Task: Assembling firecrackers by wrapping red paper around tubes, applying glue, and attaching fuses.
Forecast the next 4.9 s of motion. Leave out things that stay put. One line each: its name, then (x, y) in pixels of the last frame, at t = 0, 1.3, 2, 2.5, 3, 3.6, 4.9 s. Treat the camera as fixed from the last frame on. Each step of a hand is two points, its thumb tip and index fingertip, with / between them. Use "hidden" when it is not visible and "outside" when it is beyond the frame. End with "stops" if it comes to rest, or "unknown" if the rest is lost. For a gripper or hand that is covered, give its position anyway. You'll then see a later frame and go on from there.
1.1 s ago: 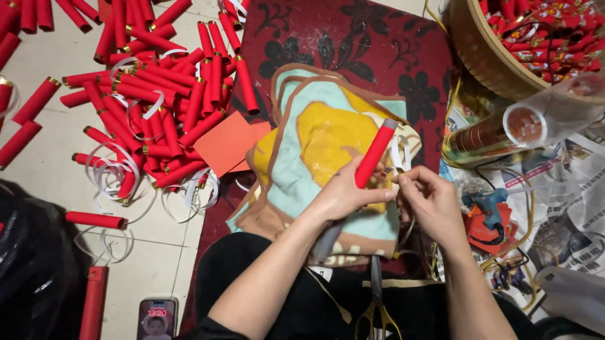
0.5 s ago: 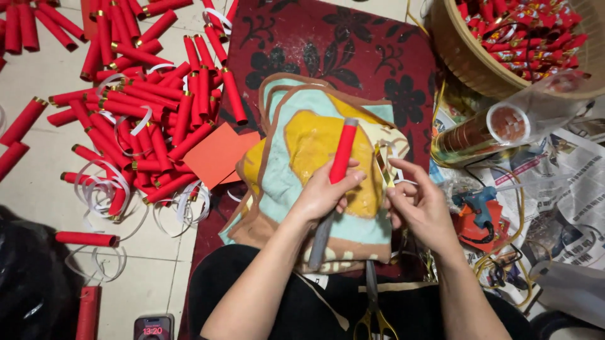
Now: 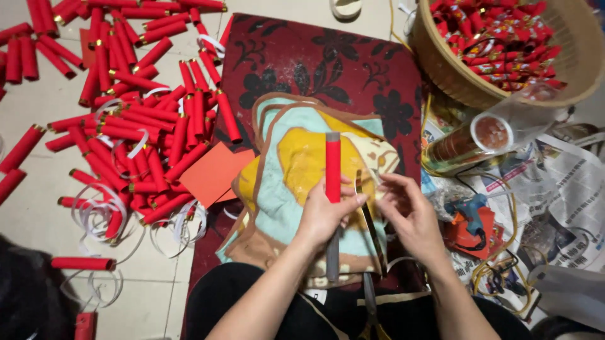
red paper tube on grey rod: (333, 200) (350, 183) (390, 187) (401, 194) (393, 195) (364, 214) (353, 225)
gold foil tape strip: (369, 217) (400, 183) (446, 200) (449, 208) (442, 208) (418, 202) (402, 184)
left hand: (365, 198)/(351, 186) (368, 172)/(374, 164) (406, 183)/(416, 153) (424, 196)/(430, 157) (405, 189)/(417, 169) (377, 180)/(389, 172) (364, 175)/(365, 176)
right hand: (376, 207)/(381, 174) (410, 185)/(398, 182) (426, 193)/(424, 190) (423, 196)/(423, 199) (424, 200)/(426, 200) (439, 213)/(445, 216) (426, 188)/(432, 194)

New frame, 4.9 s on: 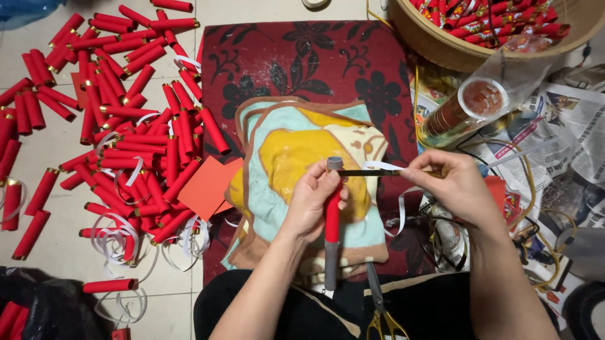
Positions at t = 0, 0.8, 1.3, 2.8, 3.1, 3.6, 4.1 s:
red paper tube on grey rod: (332, 222) (337, 237) (334, 236) (317, 262) (314, 266) (313, 266) (312, 244)
gold foil tape strip: (376, 173) (366, 176) (345, 174) (338, 197) (339, 196) (338, 197) (392, 216)
gold-handled scissors: (380, 308) (380, 308) (380, 308) (402, 316) (412, 304) (331, 255) (352, 286)
left hand: (334, 171)/(338, 171) (336, 174)/(345, 172) (323, 184)/(317, 170) (299, 222)/(320, 206) (300, 222)/(321, 206) (299, 228)/(321, 208) (306, 193)/(296, 148)
right hand: (403, 173)/(411, 178) (384, 176)/(384, 176) (357, 173)/(358, 172) outside/(424, 302) (411, 335)/(405, 285) (336, 278)/(331, 254) (363, 319)/(368, 280)

